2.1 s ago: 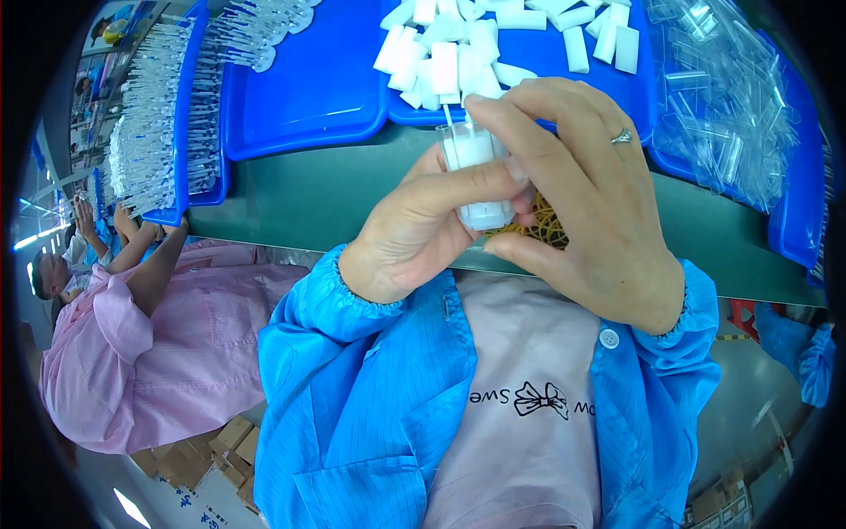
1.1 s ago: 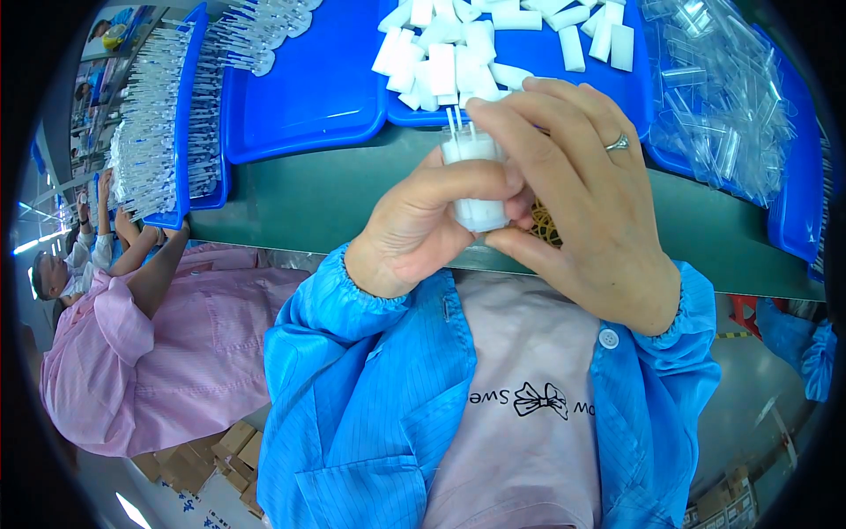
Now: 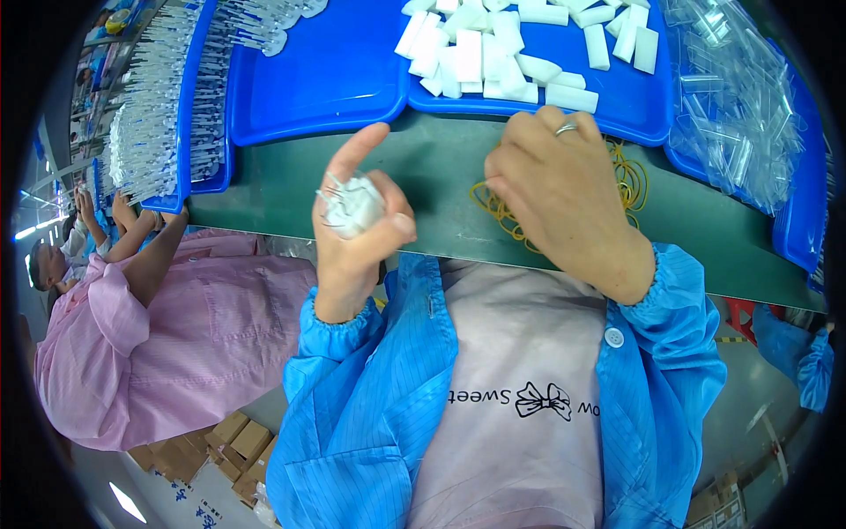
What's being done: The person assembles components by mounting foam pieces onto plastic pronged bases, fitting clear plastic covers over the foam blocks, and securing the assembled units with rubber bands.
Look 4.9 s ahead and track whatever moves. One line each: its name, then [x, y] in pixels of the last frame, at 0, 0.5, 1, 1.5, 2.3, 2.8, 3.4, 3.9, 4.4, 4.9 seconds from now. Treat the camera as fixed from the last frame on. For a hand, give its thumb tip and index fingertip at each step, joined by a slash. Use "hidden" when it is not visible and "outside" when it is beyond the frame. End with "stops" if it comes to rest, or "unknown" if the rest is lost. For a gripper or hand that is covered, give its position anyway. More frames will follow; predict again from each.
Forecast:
assembled foam unit with clear covers: [352, 208] [449, 171] [505, 176] [593, 175] [509, 193] [527, 244] [668, 350] [687, 345] [708, 338] [730, 331]
yellow rubber band: hidden [514, 139] [525, 133] [534, 171] [555, 249] [580, 227] hidden hidden hidden [636, 266]
left hand: [409, 220]/[380, 132] [512, 192]/[491, 148] [543, 208]/[542, 152] [584, 232]/[590, 182] [414, 107]/[547, 132] [450, 99]/[607, 142] [661, 267]/[653, 145] [497, 131]/[570, 61] [493, 131]/[578, 123] [594, 333]/[659, 232]
right hand: [504, 180]/[511, 175] [546, 131]/[531, 95] [553, 106]/[549, 53] [508, 241]/[465, 243] [612, 328]/[634, 308] [684, 323]/[710, 207] [584, 282]/[610, 244] [685, 236]/[704, 227] [711, 240]/[722, 245] [676, 314]/[634, 187]

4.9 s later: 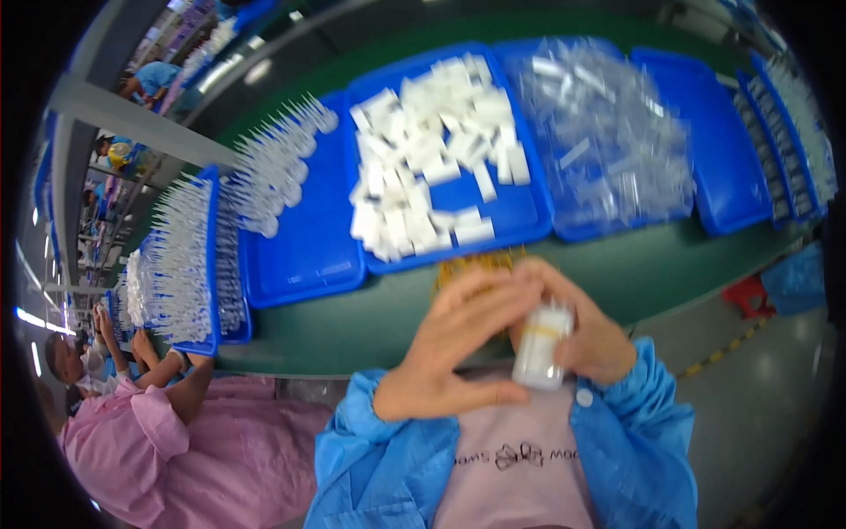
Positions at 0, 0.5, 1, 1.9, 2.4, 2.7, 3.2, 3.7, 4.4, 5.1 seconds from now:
assembled foam unit with clear covers: [543, 344] [494, 297] [479, 290] [465, 18] [435, 18] stops
yellow rubber band: [545, 331] [501, 282] [500, 290] [456, 79] [435, 15] [435, 15] hidden hidden hidden hidden
plastic pronged base: hidden hidden hidden hidden [252, 226] [246, 219] [411, 343] [456, 341] [454, 317] [466, 307]
white foam piece: hidden hidden hidden hidden [473, 65] [481, 57] [546, 266] [539, 255] [527, 266] [493, 296]
left hand: [519, 388]/[527, 304] [501, 339]/[460, 230] [498, 343]/[465, 249] [277, 242]/[272, 224] [262, 235]/[252, 227] [247, 227]/[239, 223] [389, 357]/[381, 330] [441, 353]/[442, 331] [447, 331]/[441, 304] [466, 319]/[457, 288]
right hand: [561, 350]/[515, 279] [510, 346]/[514, 249] [518, 341]/[510, 242] [464, 24]/[458, 6] [490, 78]/[490, 65] [486, 56]/[492, 46] [565, 258]/[540, 230] [564, 240]/[540, 215] [560, 246]/[539, 226] [512, 278]/[506, 264]

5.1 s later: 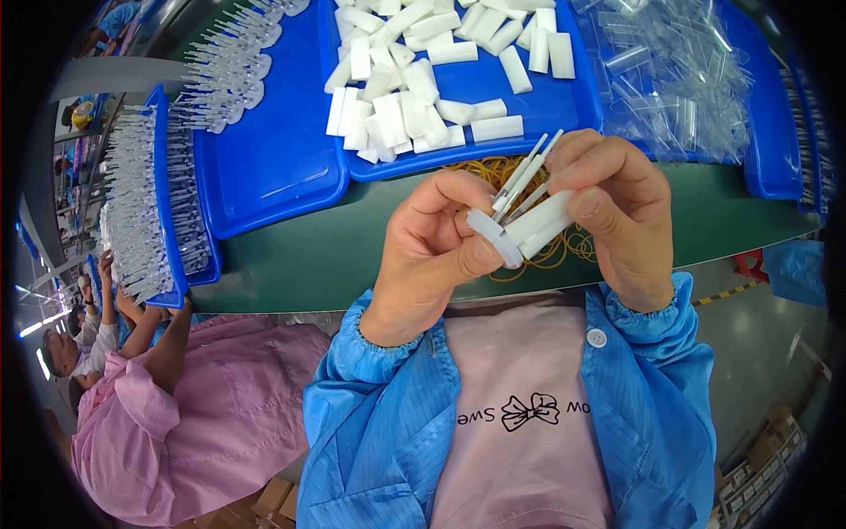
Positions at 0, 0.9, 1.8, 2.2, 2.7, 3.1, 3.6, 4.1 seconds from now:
plastic pronged base: [500, 233] [387, 210] [481, 235] [500, 232] [495, 234] [491, 213] [499, 206] [405, 175]
white foam piece: [542, 222] [415, 171] [510, 200] [534, 198] [531, 205] [533, 185] [538, 186] [435, 134]
white foam piece: [488, 110] [488, 110] [586, 80] [543, 89] [537, 122] [524, 151] [522, 172] [419, 129]
left hand: [501, 252]/[486, 204] [385, 223]/[368, 192] [488, 259]/[471, 223] [503, 261]/[494, 222] [499, 255]/[490, 218] [497, 231]/[481, 194] [507, 223]/[466, 145] [411, 192]/[376, 158]
right hand: [572, 201]/[564, 179] [507, 149]/[494, 108] [587, 49]/[564, 38] [565, 49]/[526, 60] [559, 75]/[519, 94] [538, 104]/[520, 112] [536, 128]/[525, 126] [504, 106]/[511, 84]

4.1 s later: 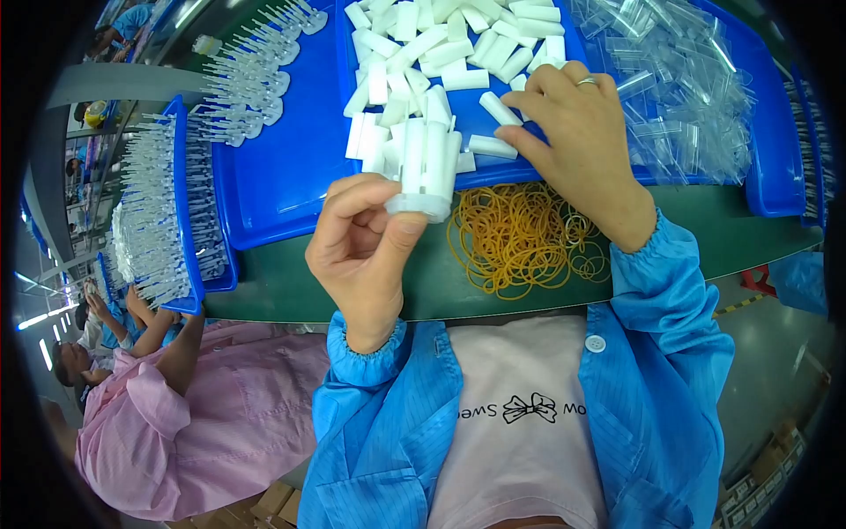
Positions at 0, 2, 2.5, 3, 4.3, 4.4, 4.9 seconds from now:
plastic pronged base: [419, 204] [484, 224] [468, 206] [334, 195] [486, 224] stops
white foam piece: [500, 110] [504, 184] [482, 163] [337, 149] hidden hidden hidden
white foam piece: [492, 147] [492, 147] [493, 134] [493, 123] [522, 123] [524, 123] [511, 173]
left hand: [424, 219]/[392, 186] [480, 233]/[465, 191] [450, 215]/[437, 186] [318, 206]/[304, 181] [465, 253]/[487, 221] [464, 255]/[489, 223] [488, 231]/[468, 195]
right hand: [512, 133]/[519, 112] [514, 179]/[498, 117] [514, 147]/[507, 84] [512, 122]/[506, 113] [544, 92]/[513, 61] [550, 87]/[515, 58] [532, 141]/[504, 81]

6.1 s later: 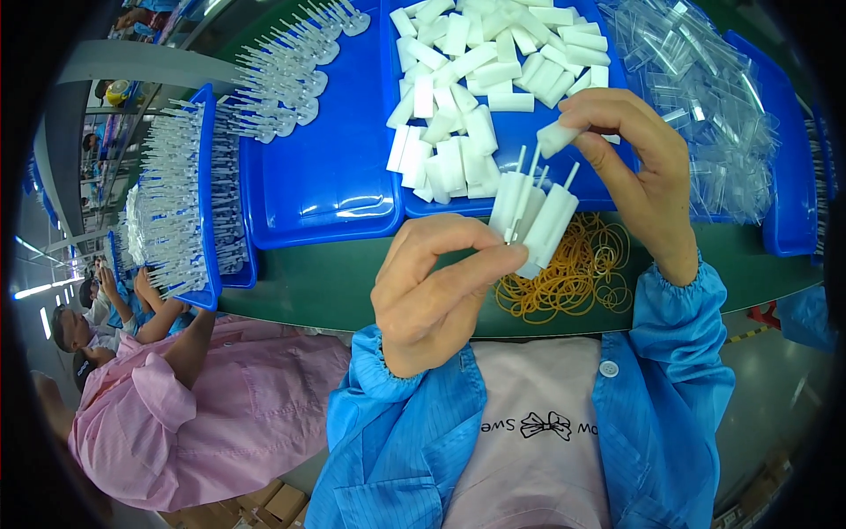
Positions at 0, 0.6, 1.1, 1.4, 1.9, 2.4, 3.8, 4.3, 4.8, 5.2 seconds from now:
plastic pronged base: [516, 255] [520, 273] [528, 274] [514, 264] [476, 238] [491, 237] [504, 273] [497, 262] [506, 262] [487, 264]
white foam piece: [559, 135] [579, 199] [566, 246] [549, 246] hidden hidden hidden hidden hidden hidden
clear plastic cover: hidden hidden hidden hidden hidden [656, 188] [632, 256] [638, 260] [612, 246] [594, 241]
left hand: [493, 277]/[510, 248] [490, 303]/[536, 288] [520, 294]/[538, 259] [553, 313]/[511, 167] [505, 269]/[466, 192] [524, 269]/[495, 190] [543, 280]/[532, 233] [535, 268]/[527, 229] [544, 274]/[531, 237] [530, 273]/[509, 235]
right hand: [585, 135]/[577, 118] [594, 178]/[581, 167] [580, 233]/[578, 224] [578, 245]/[577, 234] [677, 201]/[681, 174] [667, 206]/[670, 187] [634, 287]/[658, 229] [659, 266]/[677, 251] [640, 219]/[646, 246] [613, 227]/[637, 234]

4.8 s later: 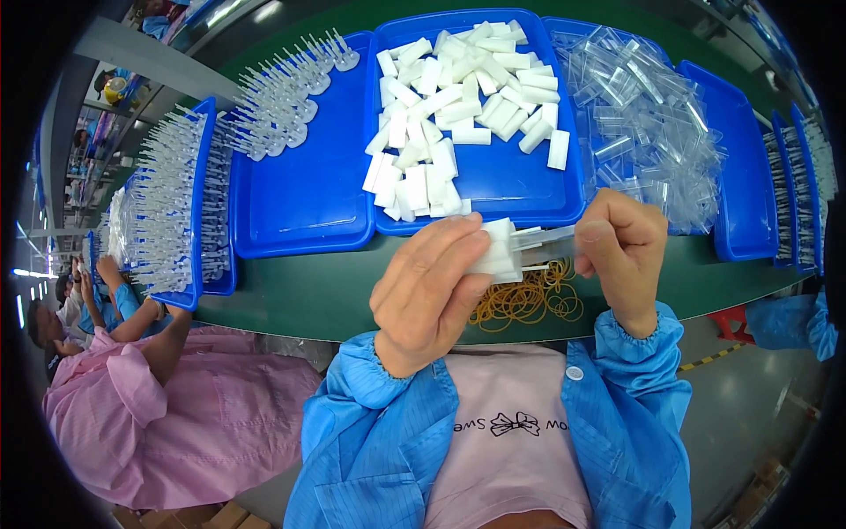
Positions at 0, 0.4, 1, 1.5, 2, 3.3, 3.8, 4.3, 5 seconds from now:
plastic pronged base: [456, 257] [441, 259] [434, 259] [447, 258] [461, 240] [499, 265] [453, 237] [415, 227] [478, 253]
clear plastic cover: [549, 245] [531, 239] [526, 255] [518, 238] [544, 223] [542, 267] [506, 238] [456, 210] [524, 255]
left hand: [490, 269]/[476, 234] [478, 268]/[458, 233] [474, 277]/[470, 250] [484, 268]/[466, 229] [469, 265]/[441, 207] [508, 295]/[490, 236] [465, 270]/[428, 195] [413, 241]/[389, 177] [488, 280]/[464, 220]
right hand: [570, 218]/[581, 245] [544, 224]/[571, 234] [536, 252]/[553, 238] [531, 221]/[542, 230] [573, 203]/[572, 186] [570, 274]/[587, 233] [588, 193]/[607, 137] [602, 195]/[602, 181] [639, 168]/[614, 127]

